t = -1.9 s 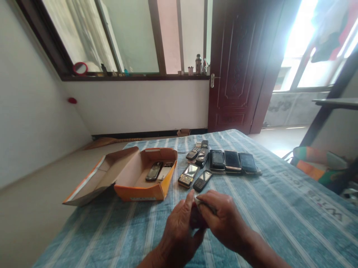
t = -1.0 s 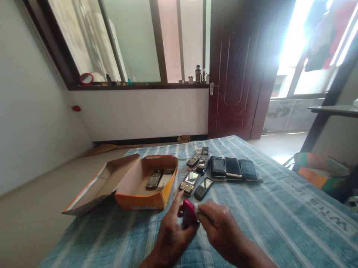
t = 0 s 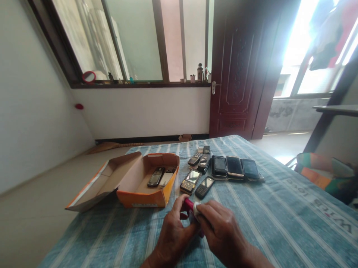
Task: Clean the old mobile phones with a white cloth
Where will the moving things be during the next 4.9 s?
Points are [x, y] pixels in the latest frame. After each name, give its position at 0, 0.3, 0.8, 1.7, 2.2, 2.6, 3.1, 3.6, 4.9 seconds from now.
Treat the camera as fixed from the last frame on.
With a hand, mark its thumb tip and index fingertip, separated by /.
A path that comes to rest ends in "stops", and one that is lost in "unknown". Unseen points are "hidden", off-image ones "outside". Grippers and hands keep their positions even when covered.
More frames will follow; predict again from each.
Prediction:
pink mobile phone: [190, 208] [189, 207] [188, 209] [186, 212] [191, 215] [192, 216] [195, 216] [186, 221] [190, 219]
small white cloth: [196, 209] [196, 210] [195, 211] [198, 206] [202, 204] [200, 207] [203, 204] [191, 215] [196, 212]
left hand: [200, 219]/[190, 199] [197, 217]/[188, 197] [197, 219]/[191, 205] [196, 214]/[190, 214] [198, 219]/[193, 218] [199, 217]/[193, 223] [195, 220]/[194, 223] [195, 222]/[191, 228] [193, 223]/[190, 227]
right hand: [201, 213]/[198, 224] [201, 213]/[198, 223] [200, 215]/[200, 227] [203, 209]/[201, 217] [205, 207]/[203, 214] [204, 211]/[201, 219] [207, 205]/[204, 210] [199, 221]/[191, 224] [202, 221]/[193, 226]

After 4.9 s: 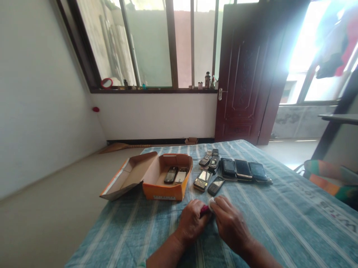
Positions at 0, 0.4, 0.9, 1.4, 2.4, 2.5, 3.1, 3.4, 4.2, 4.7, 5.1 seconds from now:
pink mobile phone: [205, 210] [205, 210] [207, 208] [209, 208] [205, 209] [204, 209] [208, 208] [207, 208] [212, 206] stops
small white cloth: [211, 203] [211, 203] [216, 200] [206, 206] [208, 204] [211, 201] [208, 203] [216, 197] [224, 196] [209, 202] [223, 196]
right hand: [217, 210]/[209, 214] [217, 209]/[209, 213] [223, 207]/[215, 212] [212, 214]/[205, 218] [215, 212]/[205, 205] [218, 208]/[208, 203] [215, 211]/[205, 205] [222, 203]/[212, 200] [227, 199]/[220, 200] [215, 210]/[207, 205] [227, 199]/[221, 201]

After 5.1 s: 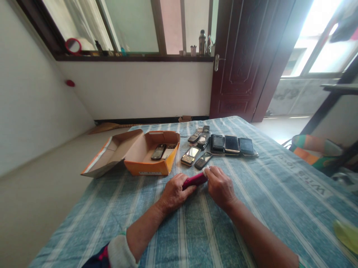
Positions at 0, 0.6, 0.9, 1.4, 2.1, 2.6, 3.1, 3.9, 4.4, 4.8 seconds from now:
small white cloth: [206, 171] [204, 170] [200, 173] [199, 175] [211, 177] [212, 173] [211, 179] [214, 183] [215, 181] [210, 180]
left hand: [195, 186]/[191, 186] [192, 179]/[192, 185] [192, 179]/[191, 186] [193, 181]/[193, 186] [194, 184]/[195, 189] stops
right hand: [209, 174]/[203, 176] [207, 175]/[200, 174] [203, 178]/[197, 175] [204, 178]/[197, 180] [213, 175]/[206, 175] [214, 173]/[208, 174] [214, 176]/[207, 174] [211, 180]/[204, 173] [213, 176]/[207, 173] [215, 177]/[208, 179]

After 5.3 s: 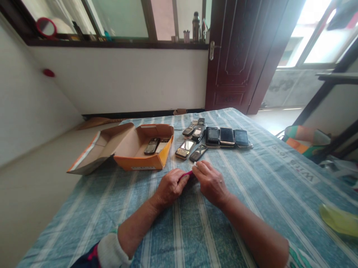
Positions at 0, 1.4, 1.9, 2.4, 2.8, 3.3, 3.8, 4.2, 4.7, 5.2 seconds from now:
pink mobile phone: [190, 174] [196, 181] [189, 181] [189, 182] [187, 182] [192, 179] [191, 179] [190, 179] [188, 180] [193, 178]
small white cloth: [195, 166] [207, 171] [191, 172] [191, 172] [190, 172] [189, 174] [199, 171] [190, 173] [192, 176] [191, 176]
left hand: [189, 176]/[190, 179] [193, 190]/[194, 179] [190, 187]/[191, 169] stops
right hand: [199, 172]/[192, 173] [210, 166]/[201, 162] [193, 184]/[189, 185] [195, 183]/[191, 182] [192, 184]/[189, 184] [189, 187]/[186, 185] [200, 179]/[197, 179] [190, 185]/[187, 183] [193, 184]/[190, 184] [192, 190]/[188, 188]

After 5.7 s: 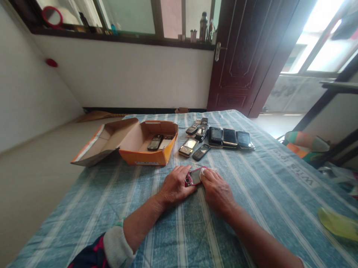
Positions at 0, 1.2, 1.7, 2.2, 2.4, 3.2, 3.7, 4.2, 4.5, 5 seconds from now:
small white cloth: [202, 172] [206, 171] [206, 170] [208, 174] [206, 176] [204, 178] [206, 176] [197, 171] [203, 166] [208, 166]
right hand: [205, 183]/[199, 177] [211, 177]/[205, 177] [210, 175]/[206, 176] [211, 179]/[208, 180] [208, 182]/[206, 184] [206, 185]/[204, 187] [208, 180]/[205, 183] [198, 176]/[197, 177] [203, 175]/[202, 176] [212, 170]/[208, 172]

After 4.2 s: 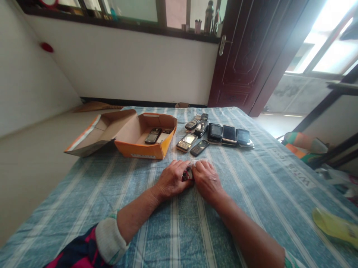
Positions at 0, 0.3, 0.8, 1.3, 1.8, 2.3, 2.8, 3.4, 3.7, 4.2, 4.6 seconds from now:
pink mobile phone: [189, 173] [191, 171] [194, 171] [195, 171] [197, 171] [197, 170] [196, 170] [193, 170] [186, 172] [189, 171] [186, 172]
small white cloth: [194, 167] [200, 162] [205, 162] [210, 161] [209, 173] [209, 173] [209, 171] [201, 161] [190, 163] [197, 163] [192, 163]
left hand: [191, 180]/[192, 165] [191, 181]/[192, 165] [192, 181]/[191, 165] [190, 179]/[190, 161] [191, 177]/[195, 158] [189, 175]/[195, 158] [188, 175]/[193, 157] [187, 174]/[193, 157] [187, 173]/[188, 154] stops
right hand: [195, 172]/[193, 173] [200, 170]/[198, 171] [209, 167]/[205, 168] [215, 166]/[205, 161] [208, 164]/[201, 163] [208, 163]/[202, 162] [210, 165]/[202, 162] [204, 168]/[196, 164] [190, 174]/[185, 168] [197, 170]/[192, 168] [192, 171]/[188, 171]

